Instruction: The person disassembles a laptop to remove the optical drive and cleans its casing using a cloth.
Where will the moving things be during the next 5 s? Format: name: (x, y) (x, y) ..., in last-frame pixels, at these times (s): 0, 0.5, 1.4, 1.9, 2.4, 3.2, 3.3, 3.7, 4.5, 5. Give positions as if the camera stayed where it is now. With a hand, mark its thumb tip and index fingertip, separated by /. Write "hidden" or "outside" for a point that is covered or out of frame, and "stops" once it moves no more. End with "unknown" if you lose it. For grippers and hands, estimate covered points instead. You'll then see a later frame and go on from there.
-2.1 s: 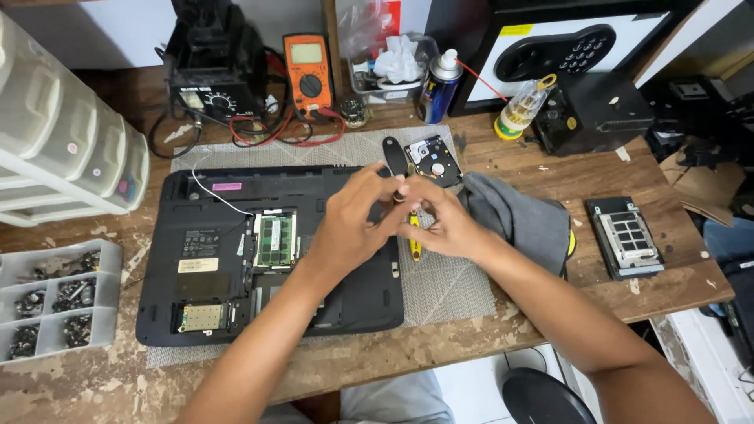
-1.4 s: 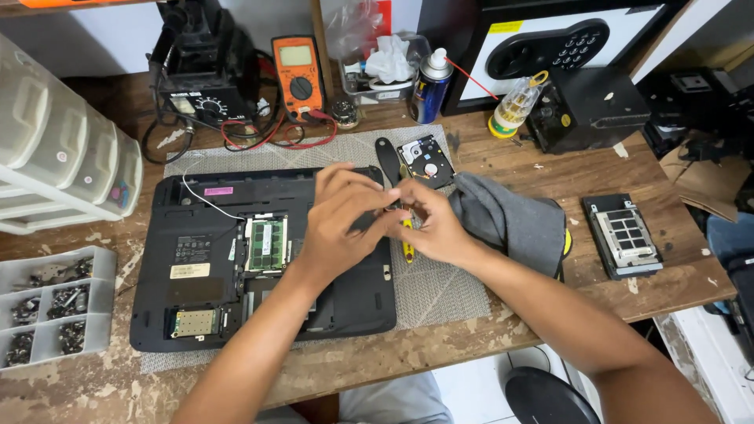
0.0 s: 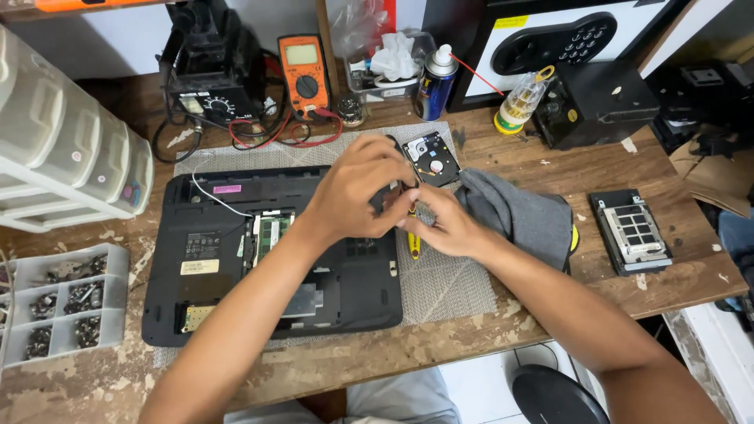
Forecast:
orange and black screwdriver: (409, 193) (399, 190) (395, 193) (397, 195) (399, 191) (398, 191) (396, 191) (451, 156) (437, 169) (434, 177)
left hand: (415, 192)/(414, 185) (407, 194)/(405, 182) (410, 201)/(401, 187) (414, 204)/(402, 184) (398, 188)/(402, 183) (406, 194)/(404, 180) (409, 203)/(399, 179) (407, 205)/(389, 204) (406, 197)/(386, 199) (299, 198)/(284, 204)
right hand: (395, 218)/(395, 212) (390, 220)/(391, 203) (390, 223)/(389, 205) (400, 214)/(394, 206) (399, 214)/(393, 209) (391, 222)/(386, 210) (395, 218)/(390, 211) (440, 167)/(440, 152) (419, 193)/(423, 171) (429, 197)/(432, 187)

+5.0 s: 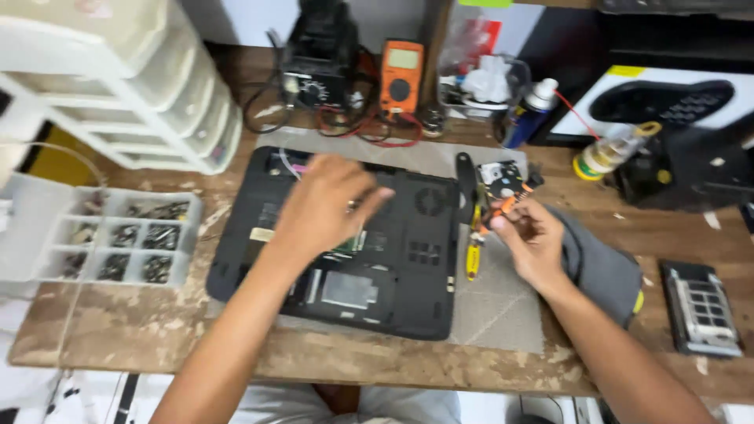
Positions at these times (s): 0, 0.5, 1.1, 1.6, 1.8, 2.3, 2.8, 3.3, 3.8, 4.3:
orange and black screwdriver: (508, 204) (381, 192) (250, 178) (251, 172) (250, 179) (238, 179) (242, 166) (248, 167) (236, 170) (230, 183)
black laptop: (339, 241) (339, 241) (366, 252) (372, 252) stops
left hand: (388, 194)/(371, 197) (270, 222)/(237, 198) (249, 254)/(235, 226) (248, 252)/(238, 226) (244, 255)/(244, 253) (227, 241)/(218, 249) (259, 146)/(246, 146) (261, 160)/(265, 145) (210, 157)/(240, 133) (225, 161)/(225, 149)
right hand: (497, 221)/(503, 213) (376, 208)/(377, 198) (243, 191)/(239, 177) (244, 186)/(244, 174) (243, 195)/(242, 183) (235, 196)/(222, 182) (251, 198)/(244, 196) (262, 212)/(263, 186) (253, 197)/(250, 181) (234, 195)/(247, 188)

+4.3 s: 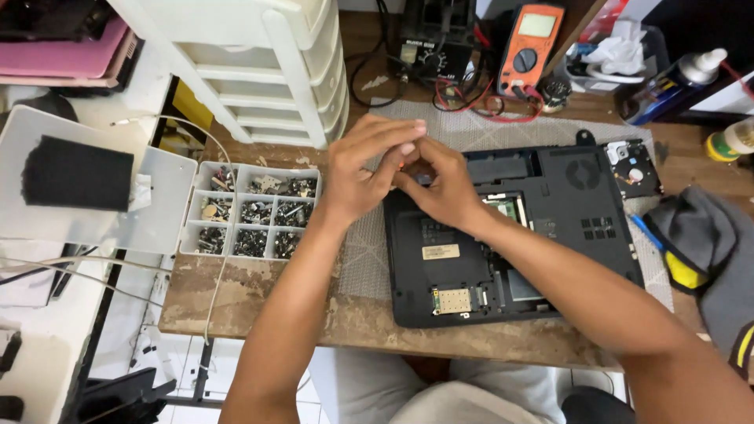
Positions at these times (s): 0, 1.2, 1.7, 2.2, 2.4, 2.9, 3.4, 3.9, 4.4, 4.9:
left hand: (416, 142)/(425, 129) (421, 165)/(404, 146) (422, 170)/(401, 148) (413, 163)/(406, 149) (415, 164)/(403, 152) (418, 171)/(401, 156) (419, 175)/(401, 156) (413, 166)/(411, 158) stops
right hand: (385, 174)/(400, 168) (387, 178)/(398, 171) (392, 177)/(399, 175) (392, 178)/(399, 178) (386, 186)/(396, 176) (390, 184)/(403, 173) (390, 177)/(390, 175) (394, 178)/(386, 173) (389, 182)/(399, 170) (386, 185)/(399, 175)

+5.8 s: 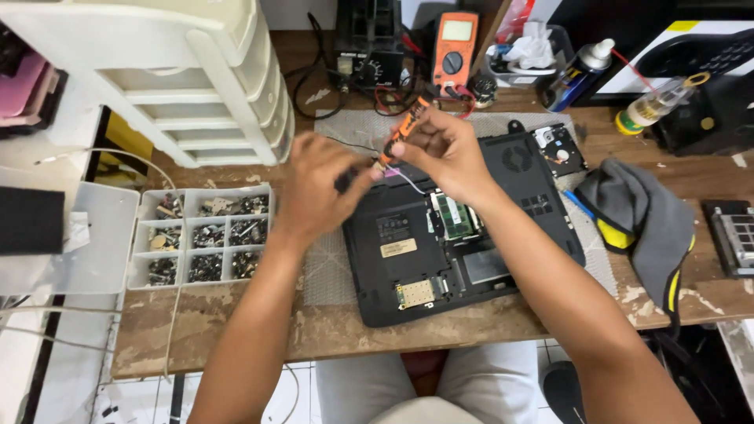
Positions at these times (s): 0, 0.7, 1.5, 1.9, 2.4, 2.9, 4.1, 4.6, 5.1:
orange and black screwdriver: (402, 132) (468, 164) (471, 165) (473, 164) (462, 171) stops
left hand: (382, 172)/(371, 165) (417, 196)/(417, 188) (424, 181)/(430, 171) (344, 215)/(331, 183) (356, 237)/(330, 195) (346, 246)/(329, 197) (318, 242)/(305, 204) (305, 236)/(286, 210) (305, 243)/(278, 213)
right hand: (395, 149)/(398, 133) (448, 180)/(454, 163) (455, 172)/(456, 168) (464, 167)/(464, 164) (447, 177)/(447, 173) (442, 180)/(442, 176) (441, 177)/(439, 172) (440, 175)/(439, 169) (437, 176)/(443, 177)

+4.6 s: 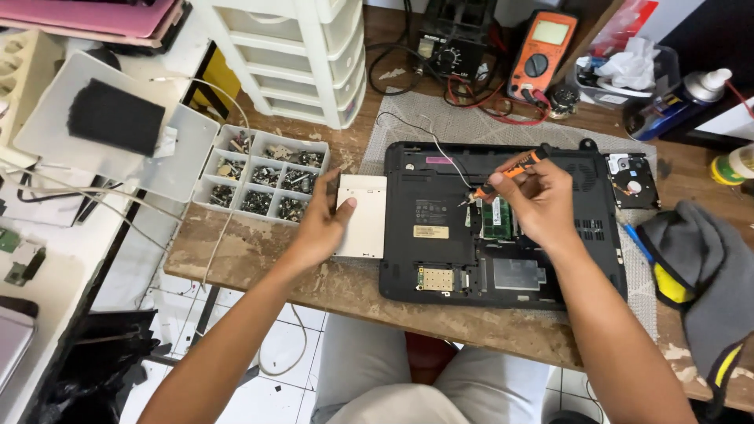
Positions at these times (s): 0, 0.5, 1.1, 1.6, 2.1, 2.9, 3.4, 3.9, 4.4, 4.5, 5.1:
orange and black screwdriver: (508, 174) (512, 172) (515, 173) (518, 179) (509, 179) (509, 180) (524, 180) (741, 297) outside outside outside
black laptop: (498, 225) (498, 225) (498, 225) (523, 224) (538, 220) stops
silver optical drive: (360, 217) (361, 217) (360, 219) (394, 218) (389, 214) (363, 178) (422, 184) (668, 257) outside outside outside
left hand: (348, 201)/(337, 173) (346, 205)/(330, 172) (374, 245)/(335, 181) (413, 243)/(371, 184) (374, 221)/(349, 181) (326, 191)/(307, 165) (379, 197)/(360, 159) (631, 249)/(624, 203) outside outside (751, 383)/outside
right hand: (492, 172)/(493, 167) (489, 173)/(494, 175) (500, 173)/(504, 170) (509, 187)/(514, 185) (495, 183)/(496, 183) (507, 173)/(504, 168) (507, 182)/(493, 172) (717, 291)/(706, 301) outside outside outside

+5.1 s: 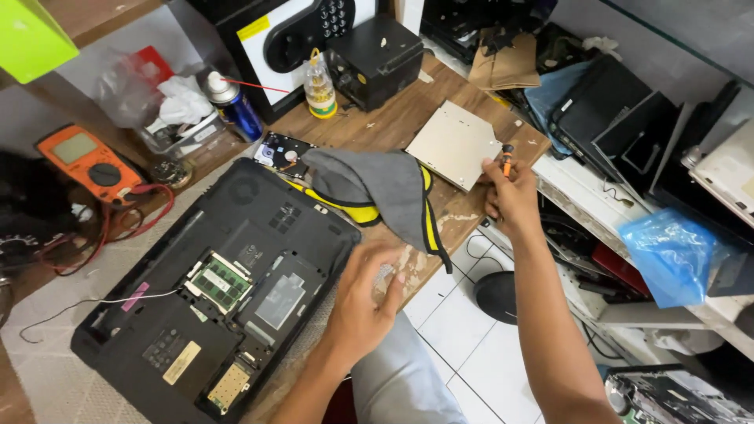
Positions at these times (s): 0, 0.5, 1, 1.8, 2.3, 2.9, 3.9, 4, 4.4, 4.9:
orange and black screwdriver: (505, 166) (481, 156) (467, 144) (348, 232) (270, 312) (265, 314) (312, 239) (329, 238) (421, 172) (422, 167)
black laptop: (219, 294) (216, 294) (212, 295) (149, 292) stops
silver optical drive: (454, 145) (439, 135) (431, 122) (281, 230) (205, 367) (204, 393) (207, 391) (209, 385) (207, 375) (227, 335)
left hand: (397, 274)/(401, 252) (327, 293)/(308, 277) (317, 302)/(301, 303) (227, 312)/(224, 318) (207, 397)/(162, 370) (207, 418)/(173, 396) (202, 422)/(167, 386) (205, 415)/(170, 385) (212, 396)/(170, 385) (227, 357)/(187, 341)
right hand: (488, 159)/(497, 170) (457, 158)/(481, 157) (446, 143)/(466, 145) (335, 242)/(338, 223) (265, 331)/(253, 310) (277, 320)/(250, 308) (323, 247)/(321, 244) (336, 246)/(337, 244) (428, 182)/(429, 180) (428, 173)/(429, 171)

